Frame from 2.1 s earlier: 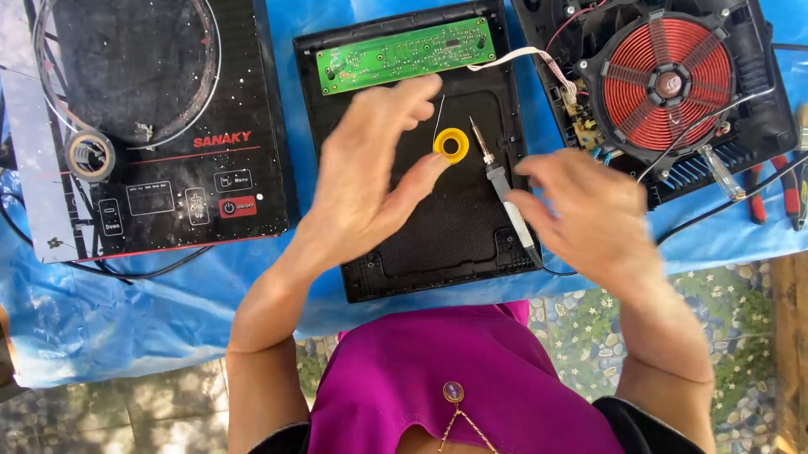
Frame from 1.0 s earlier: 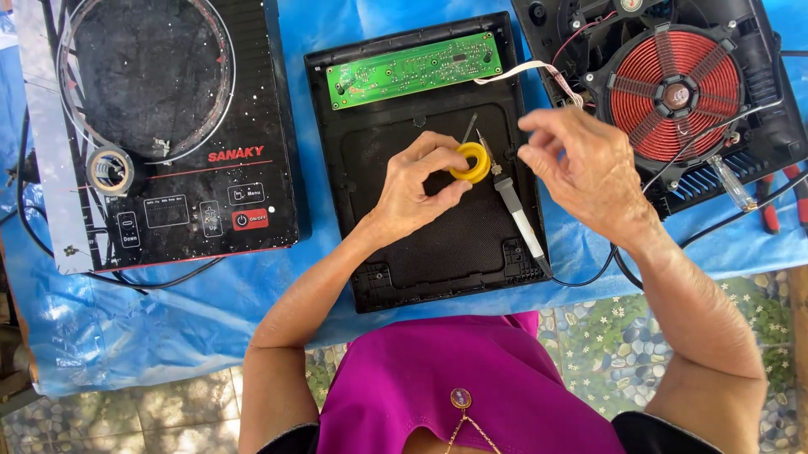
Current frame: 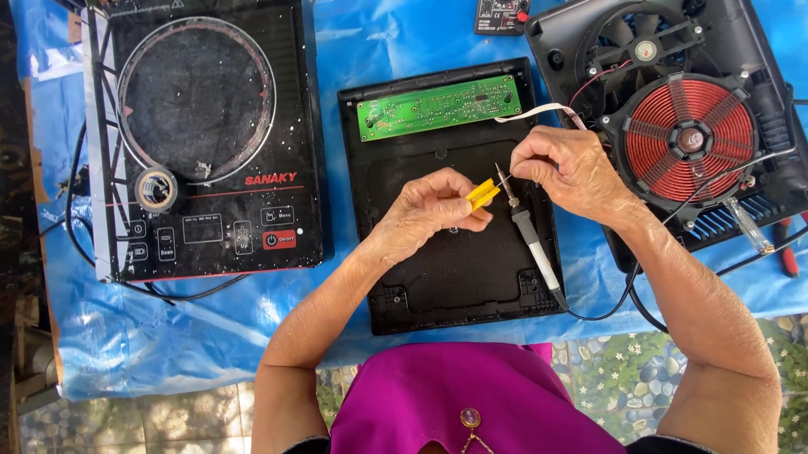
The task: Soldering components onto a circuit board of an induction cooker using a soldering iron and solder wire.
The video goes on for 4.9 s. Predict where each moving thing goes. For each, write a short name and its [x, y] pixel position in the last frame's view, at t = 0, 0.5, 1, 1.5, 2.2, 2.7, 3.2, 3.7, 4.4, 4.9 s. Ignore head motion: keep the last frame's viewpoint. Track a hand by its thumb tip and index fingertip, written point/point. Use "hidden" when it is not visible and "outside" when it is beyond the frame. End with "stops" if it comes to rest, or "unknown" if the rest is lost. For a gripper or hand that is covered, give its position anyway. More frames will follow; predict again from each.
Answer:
yellow solder wire spool: [481, 194] [456, 181] [464, 135] [464, 129] [466, 130] [466, 124] [459, 124] [461, 130] [463, 130] [469, 134]
white and grey soldering iron: [532, 242] [532, 242] [530, 251] [627, 187] [652, 173] [680, 177] [709, 181] [536, 134] [550, 124] [567, 137]
left hand: [472, 205]/[473, 202] [452, 192]/[448, 181] [458, 136]/[455, 148] [456, 132]/[454, 143] [459, 138]/[457, 142] [458, 132]/[457, 131] [450, 132]/[449, 140] [453, 138]/[448, 146] [457, 138]/[454, 149] [467, 139]/[464, 150]
right hand: [509, 161]/[516, 170] [520, 192]/[525, 197] [541, 243]/[526, 252] [592, 203]/[605, 178] [656, 158]/[658, 144] unknown

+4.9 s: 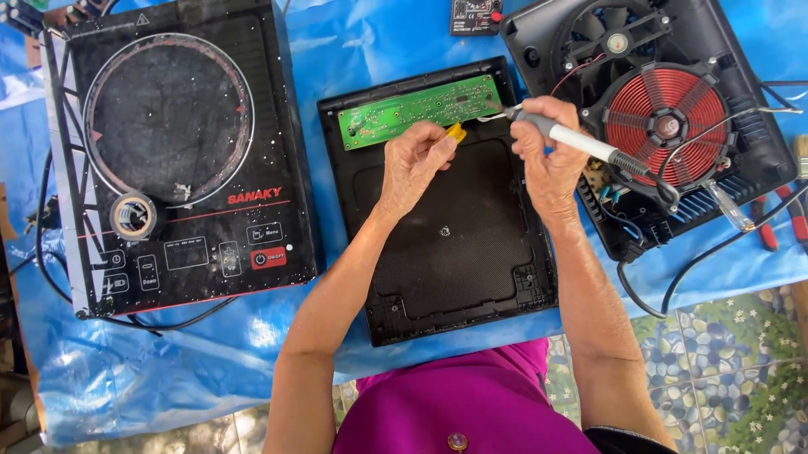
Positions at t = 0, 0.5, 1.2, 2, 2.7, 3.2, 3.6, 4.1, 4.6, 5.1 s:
yellow solder wire spool: [454, 134] [465, 135] [463, 113] [462, 119] stops
left hand: [454, 139]/[451, 150] [465, 144]/[462, 147] [461, 111]/[464, 125] [455, 111]/[460, 129] [457, 117]/[460, 131] stops

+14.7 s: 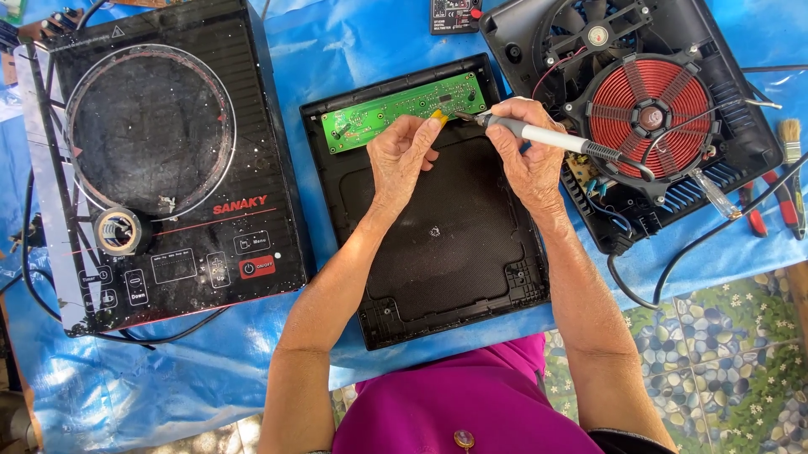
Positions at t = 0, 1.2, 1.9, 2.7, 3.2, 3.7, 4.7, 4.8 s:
left hand: [437, 119]/[439, 133] [441, 122]/[441, 134] [444, 124]/[446, 133] [442, 123]/[443, 133] [448, 108]/[446, 120] [442, 95]/[438, 116] [433, 97]/[432, 120] [433, 97]/[432, 121]

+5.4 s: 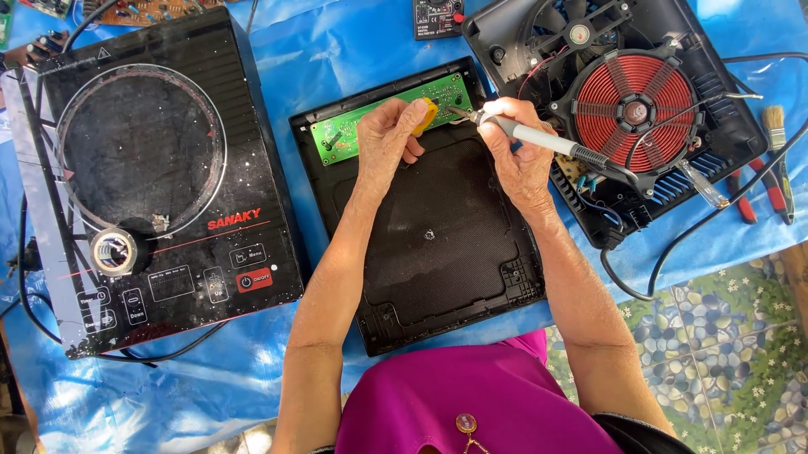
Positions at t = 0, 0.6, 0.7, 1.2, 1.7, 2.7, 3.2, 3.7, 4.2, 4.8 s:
left hand: [422, 103]/[423, 124] [423, 104]/[421, 126] [422, 103]/[421, 126] [421, 104]/[422, 125] [424, 105]/[422, 127] [433, 109]/[432, 130] [437, 114]/[434, 132] [436, 118]/[430, 135] [436, 121]/[431, 136] [431, 112]/[428, 130]

